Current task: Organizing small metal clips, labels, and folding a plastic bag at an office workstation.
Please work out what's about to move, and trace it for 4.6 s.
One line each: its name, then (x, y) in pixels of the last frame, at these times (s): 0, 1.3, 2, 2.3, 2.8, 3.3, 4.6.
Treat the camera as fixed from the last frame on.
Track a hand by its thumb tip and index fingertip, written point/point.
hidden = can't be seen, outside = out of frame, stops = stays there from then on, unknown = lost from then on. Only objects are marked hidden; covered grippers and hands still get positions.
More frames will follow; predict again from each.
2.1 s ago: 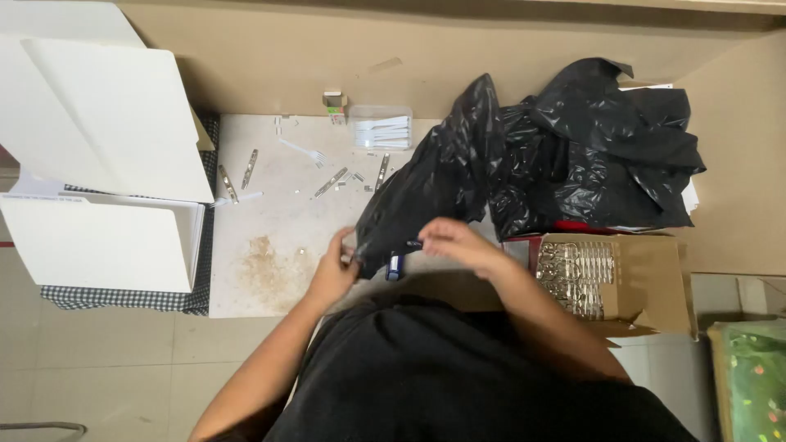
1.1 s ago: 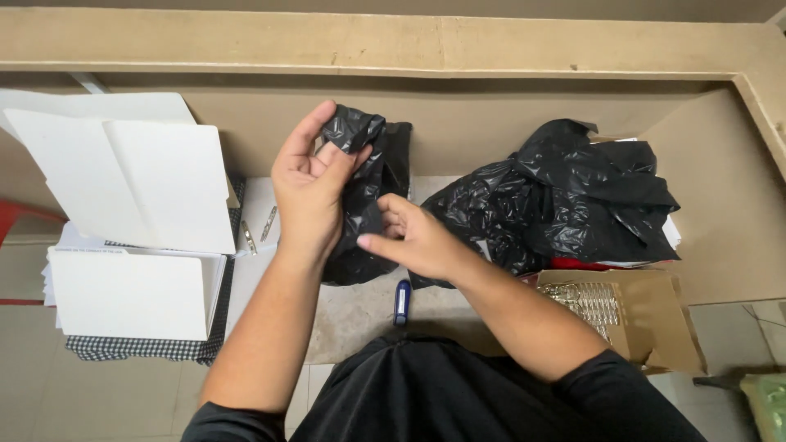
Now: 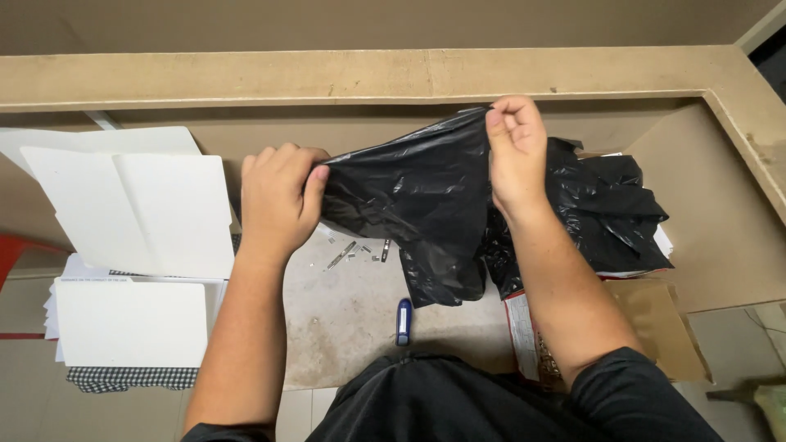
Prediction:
black plastic bag: (424, 196) (373, 248) (320, 226) (331, 225) (459, 224) (342, 265) (254, 254)
left hand: (327, 168)/(324, 164) (339, 200)/(328, 177) (187, 185)/(183, 183) (220, 210)/(213, 208) (417, 250)/(417, 242) (217, 253)/(197, 237) (98, 198)/(98, 192)
right hand: (483, 115)/(486, 112) (438, 241)/(445, 221) (517, 207)/(516, 204) (468, 191)/(457, 189) (430, 221)/(425, 216) (468, 213)/(459, 206) (436, 269)/(444, 261)

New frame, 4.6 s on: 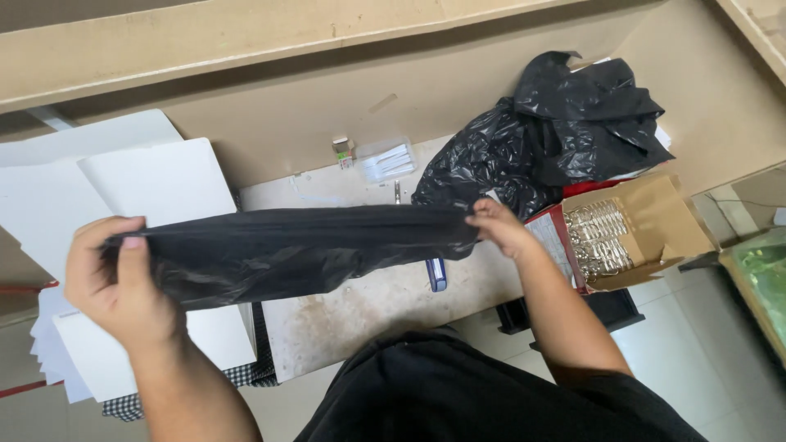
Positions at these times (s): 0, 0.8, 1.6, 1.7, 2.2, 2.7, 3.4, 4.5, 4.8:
black plastic bag: (301, 249) (288, 237) (370, 216) (367, 222) (312, 253) (320, 242) (398, 230) (491, 155) (485, 149)
blue stapler: (436, 273) (436, 273) (436, 273) (436, 273) (433, 269) (494, 216) (502, 210) stops
left hand: (136, 233)/(133, 225) (218, 212)/(216, 191) (351, 191)/(346, 190) (296, 203)/(291, 209) (182, 263)/(167, 272) (269, 235)/(260, 233) (410, 181)/(397, 168) (416, 207)/(396, 171) (473, 244)/(479, 210)
right hand: (468, 220)/(474, 210) (436, 216)/(434, 206) (411, 192)/(401, 166) (414, 187)/(409, 168) (429, 272)/(426, 256) (486, 220)/(492, 192) (410, 212)/(402, 160) (600, 48)/(595, 34) (520, 51)/(521, 37)

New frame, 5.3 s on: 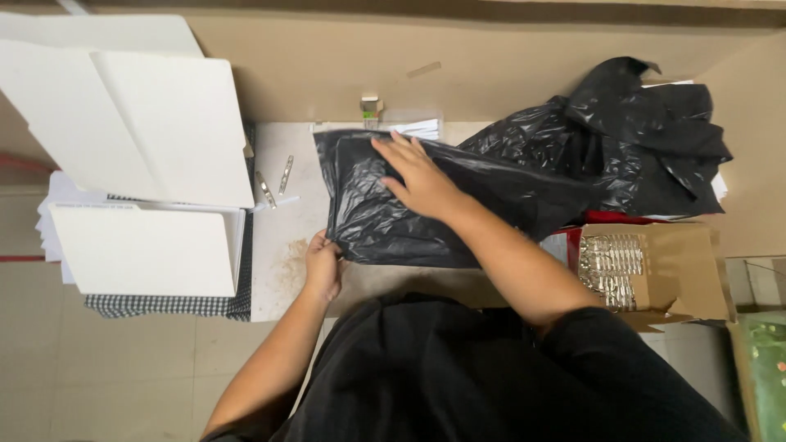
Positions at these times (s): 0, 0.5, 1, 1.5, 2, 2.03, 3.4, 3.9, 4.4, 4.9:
black plastic bag: (436, 206) (413, 237) (435, 247) (398, 233) (398, 199) (397, 200) (370, 214) (370, 210) (365, 223) (365, 230)
left hand: (341, 248)/(340, 228) (300, 283)/(298, 275) (341, 282)/(337, 285) (298, 235)/(296, 234) (257, 211)/(251, 209) (256, 215)/(250, 213) (282, 309)/(283, 308) (282, 301)/(281, 302) (270, 318)/(269, 318) (272, 319)/(275, 321)
right hand: (383, 181)/(374, 141) (467, 256)/(488, 237) (517, 260)/(541, 248) (484, 258)/(481, 256) (525, 167)/(522, 144) (524, 170)/(522, 145) (469, 249)/(479, 233) (485, 218)/(484, 212) (478, 230)/(486, 225) (466, 268)/(468, 249)

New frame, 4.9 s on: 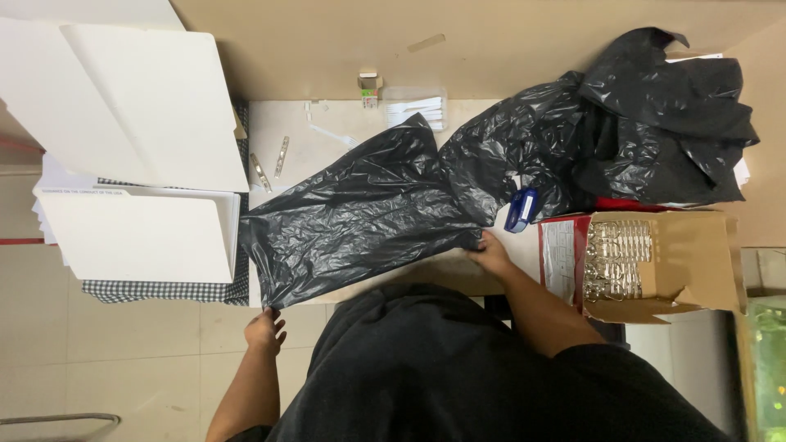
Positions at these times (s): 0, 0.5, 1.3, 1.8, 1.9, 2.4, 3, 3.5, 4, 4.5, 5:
black plastic bag: (362, 215) (362, 207) (371, 223) (375, 230) (375, 228) (377, 226) (381, 227) (378, 229) (377, 228) (377, 230) (384, 231)
left hand: (268, 308)/(272, 309) (265, 299)/(266, 300) (274, 300)/(272, 306) (267, 261)/(251, 256) (266, 242)/(248, 233) (280, 218)/(272, 210) (271, 219)/(272, 213) (264, 222)/(259, 219) (256, 222)/(255, 222) (258, 223)/(255, 224) (257, 221)/(254, 213)
right hand: (468, 254)/(470, 234) (479, 200)/(480, 198) (478, 245)/(485, 239) (470, 237)/(488, 222) (455, 212)/(467, 197) (447, 167)/(457, 161) (458, 150)/(461, 144) (468, 142)/(463, 135) (452, 164)/(446, 155) (466, 155)/(456, 145) (480, 140)/(477, 130)

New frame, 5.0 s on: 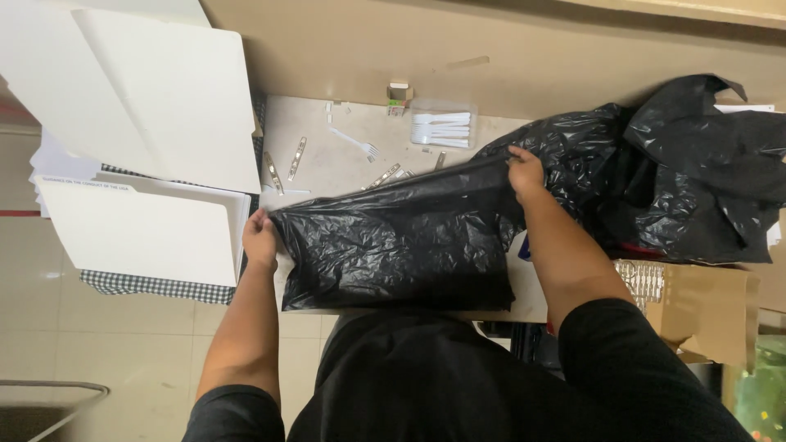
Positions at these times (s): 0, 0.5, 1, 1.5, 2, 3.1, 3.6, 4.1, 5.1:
black plastic bag: (399, 243) (391, 231) (403, 235) (398, 238) (403, 241) (408, 224) (429, 205) (417, 222) (410, 229)
left hand: (269, 218)/(267, 209) (291, 256)/(279, 258) (301, 286)/(298, 281) (287, 268)/(286, 270) (310, 252)/(308, 254) (269, 218)/(270, 209) (282, 221)/(275, 212) (300, 268)/(299, 257) (296, 247)/(296, 247)
right hand: (510, 161)/(508, 149) (467, 213)/(479, 186) (431, 297)/(434, 250) (460, 252)/(475, 228) (480, 239)/(488, 242) (546, 197)/(544, 195) (560, 202)/(573, 176) (516, 256)/(519, 254) (509, 229)/(510, 232)

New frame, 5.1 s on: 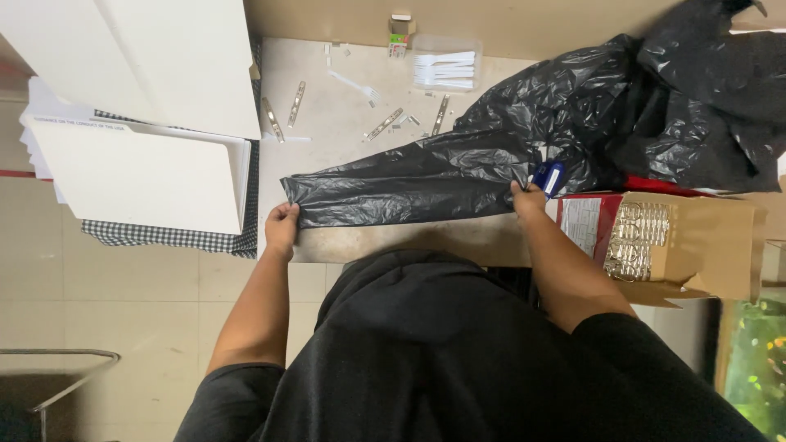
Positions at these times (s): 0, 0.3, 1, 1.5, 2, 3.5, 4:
black plastic bag: (411, 184) (408, 183) (402, 183) (392, 192) (395, 189) (390, 212) (387, 215)
left hand: (295, 205)/(296, 207) (304, 207)/(293, 211) (303, 202)/(291, 176) (294, 196)/(294, 193) (301, 203)/(304, 198) (287, 204)/(281, 203) (296, 230)/(283, 228)
right hand: (511, 182)/(513, 185) (487, 191)/(519, 173) (458, 181)/(465, 141) (466, 164)/(453, 150) (430, 191)/(415, 153) (493, 211)/(503, 199) (456, 202)/(453, 167)

